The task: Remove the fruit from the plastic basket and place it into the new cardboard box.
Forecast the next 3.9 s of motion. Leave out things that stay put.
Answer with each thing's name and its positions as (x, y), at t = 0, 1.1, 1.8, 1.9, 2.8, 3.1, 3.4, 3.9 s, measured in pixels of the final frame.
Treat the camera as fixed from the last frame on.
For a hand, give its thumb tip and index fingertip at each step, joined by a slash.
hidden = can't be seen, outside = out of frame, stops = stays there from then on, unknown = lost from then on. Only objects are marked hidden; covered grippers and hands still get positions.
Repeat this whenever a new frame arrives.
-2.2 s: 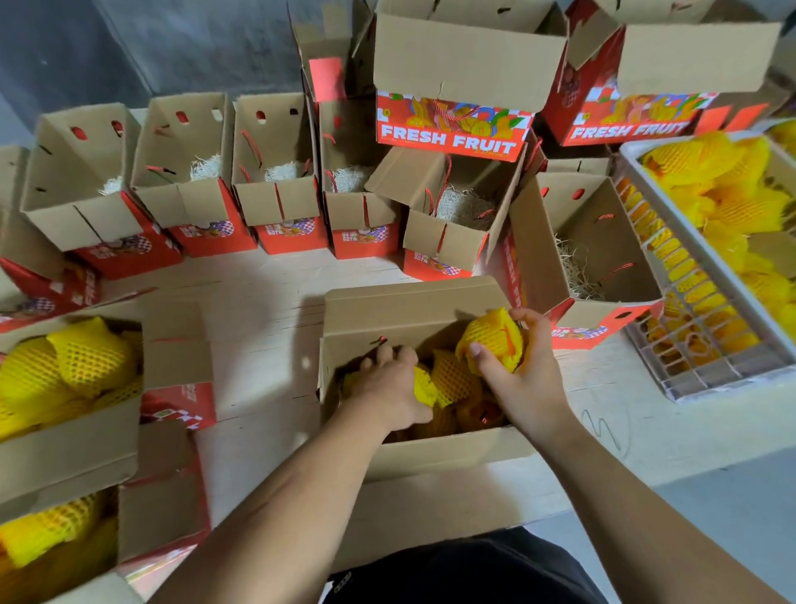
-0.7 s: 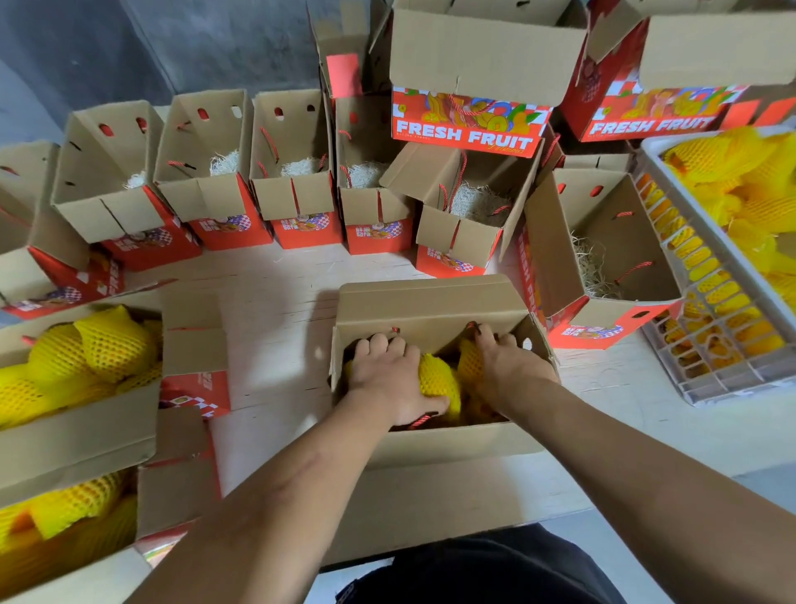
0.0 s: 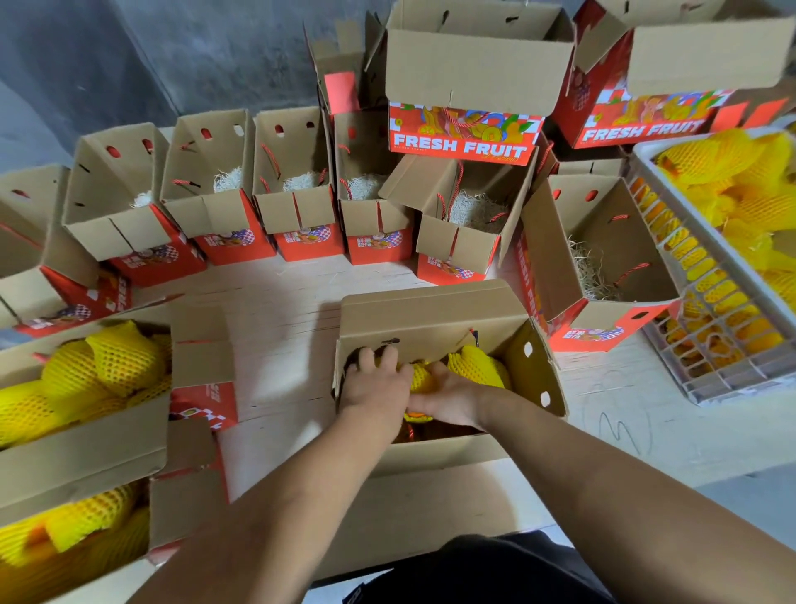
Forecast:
fruit in yellow foam net: (419, 380) (438, 370) stops
fruit in yellow foam net: hidden hidden hidden hidden (752, 263) (769, 247) (770, 243) outside
fruit in yellow foam net: hidden hidden hidden hidden outside outside (783, 205) outside
left hand: (385, 406)/(400, 370) (426, 400)/(430, 393) (631, 312)/(640, 304) (707, 289)/(718, 285) (777, 263)/(739, 229) (792, 261)/(754, 221) outside/(754, 224) outside/(775, 201)
right hand: (401, 406)/(426, 365) (454, 387)/(456, 373) (645, 313)/(629, 293) (723, 294)/(709, 273) (746, 252)/(747, 234) (759, 217)/(742, 209) (751, 226)/(795, 199) outside

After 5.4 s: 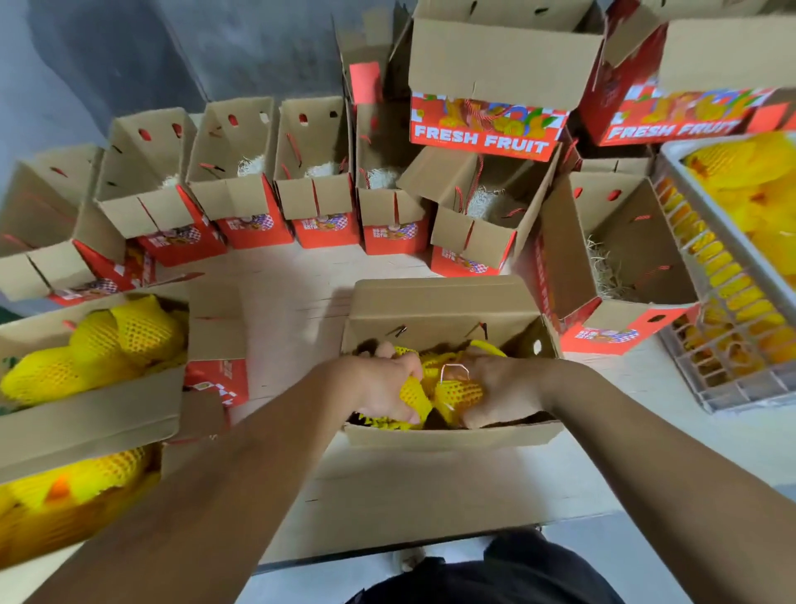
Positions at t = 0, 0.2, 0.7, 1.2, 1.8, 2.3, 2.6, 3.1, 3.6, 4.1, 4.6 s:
fruit in yellow foam net: (408, 392) (403, 393) (394, 402) hidden hidden hidden hidden (368, 406) stops
fruit in yellow foam net: (458, 396) (451, 396) (438, 405) stops
fruit in yellow foam net: hidden hidden hidden hidden outside outside outside outside (585, 300) (498, 362) (473, 362)
left hand: (415, 419)/(412, 373) (403, 410)/(413, 358) (413, 411)/(413, 360) (478, 347)/(475, 350) outside (791, 257)/(782, 261) outside/(790, 254) outside (590, 298)/(568, 303) (450, 363)/(446, 371) (452, 353)/(433, 333)
right hand: (458, 418)/(448, 385) (461, 410)/(440, 368) (452, 407)/(444, 343) (493, 372)/(484, 338) outside (765, 253)/(794, 244) (786, 236)/outside outside (565, 336)/(560, 271) (516, 393)/(496, 344) (473, 384)/(479, 372)

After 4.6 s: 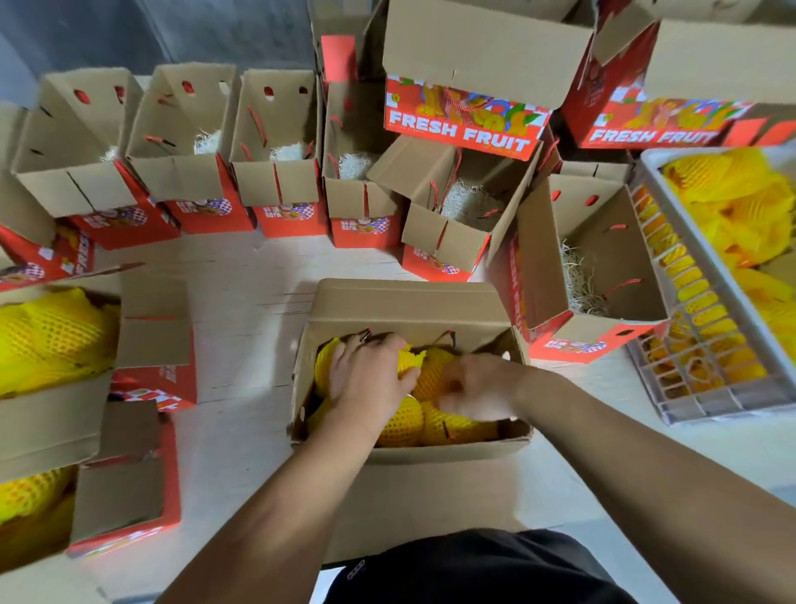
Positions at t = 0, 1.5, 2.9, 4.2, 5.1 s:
fruit in yellow foam net: (438, 376) (467, 368) stops
fruit in yellow foam net: hidden hidden outside outside (374, 372)
fruit in yellow foam net: hidden hidden outside outside (417, 377)
left hand: (417, 364)/(399, 340) (693, 309)/(691, 317) (782, 299)/(766, 241) outside (386, 391)/(351, 345)
right hand: (437, 399)/(445, 384) (703, 327)/(690, 288) outside/(778, 255) outside (397, 399)/(426, 353)

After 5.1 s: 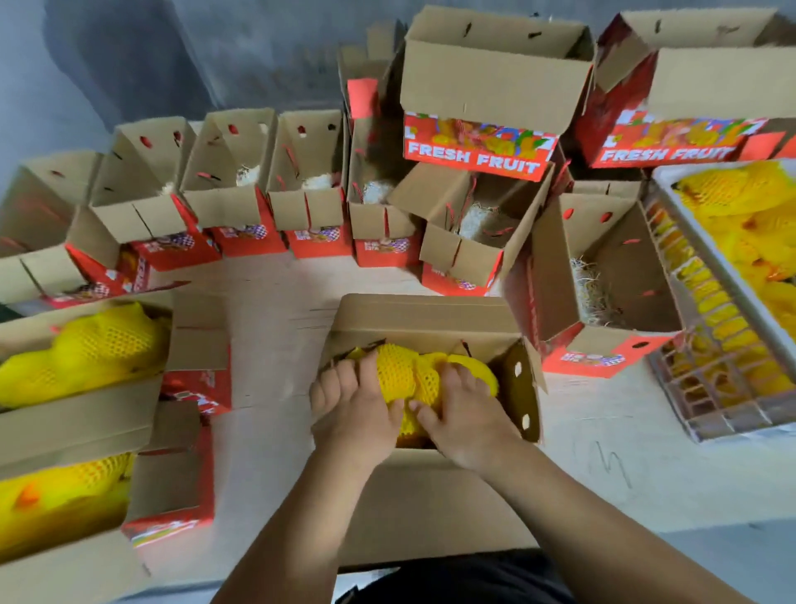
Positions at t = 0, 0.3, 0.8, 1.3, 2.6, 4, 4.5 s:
fruit in yellow foam net: (429, 380) (442, 394) stops
fruit in yellow foam net: hidden hidden hidden outside (764, 255) (512, 255) (483, 383)
left hand: (403, 396)/(370, 353) (428, 371)/(407, 326) (698, 331)/(707, 326) outside/(783, 302) (777, 190)/(769, 199) (454, 224)/(459, 208) (457, 360)/(459, 349)
right hand: (413, 403)/(441, 362) (463, 382)/(459, 342) (701, 338)/(691, 306) outside (781, 212)/(719, 208) (530, 238)/(510, 234) (474, 400)/(515, 361)

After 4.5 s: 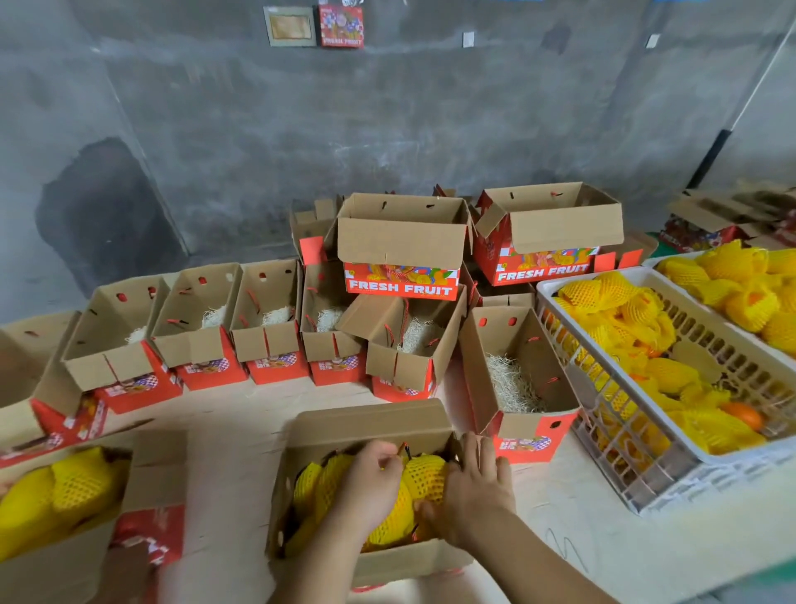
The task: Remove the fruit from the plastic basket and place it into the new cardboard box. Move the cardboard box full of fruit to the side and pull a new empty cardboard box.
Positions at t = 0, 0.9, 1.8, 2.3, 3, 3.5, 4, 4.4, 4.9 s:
red cardboard fruit box: (371, 496) (371, 496) (371, 496) (373, 494) hidden hidden hidden outside outside
left hand: (397, 459)/(399, 449) (655, 379)/(669, 379) (634, 421)/(643, 408) (397, 503)/(388, 479) unknown
right hand: (417, 497)/(451, 454) (660, 385)/(672, 351) (644, 436)/(618, 406) (471, 504)/(457, 447) unknown

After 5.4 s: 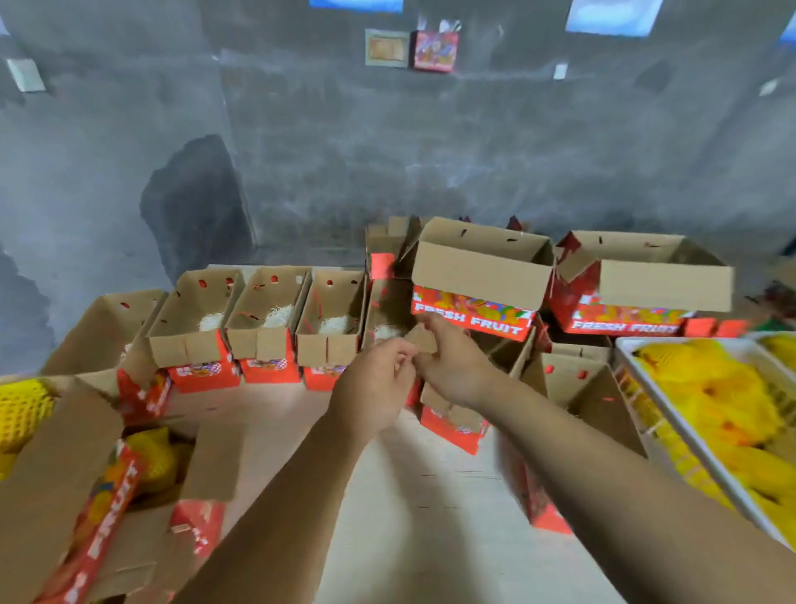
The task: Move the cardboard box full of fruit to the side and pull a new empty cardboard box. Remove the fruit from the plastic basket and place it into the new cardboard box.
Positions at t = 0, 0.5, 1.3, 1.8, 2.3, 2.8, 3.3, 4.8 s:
red cardboard fruit box: (481, 278) (475, 273) (456, 305) (454, 569) (442, 581) stops
fruit in yellow foam net: hidden hidden hidden hidden hidden (780, 561) (775, 566) (605, 486)
left hand: (405, 364)/(416, 358) (508, 306)/(513, 290) (493, 347)/(476, 353) outside (737, 566)/(746, 567) outside (786, 478)/(783, 474) (614, 483)/(570, 470)
right hand: (420, 353)/(418, 315) (537, 293)/(538, 246) (585, 344)/(571, 344) outside (736, 571)/(710, 537) outside/(752, 528) (784, 577)/(733, 516) (633, 477)/(597, 443)

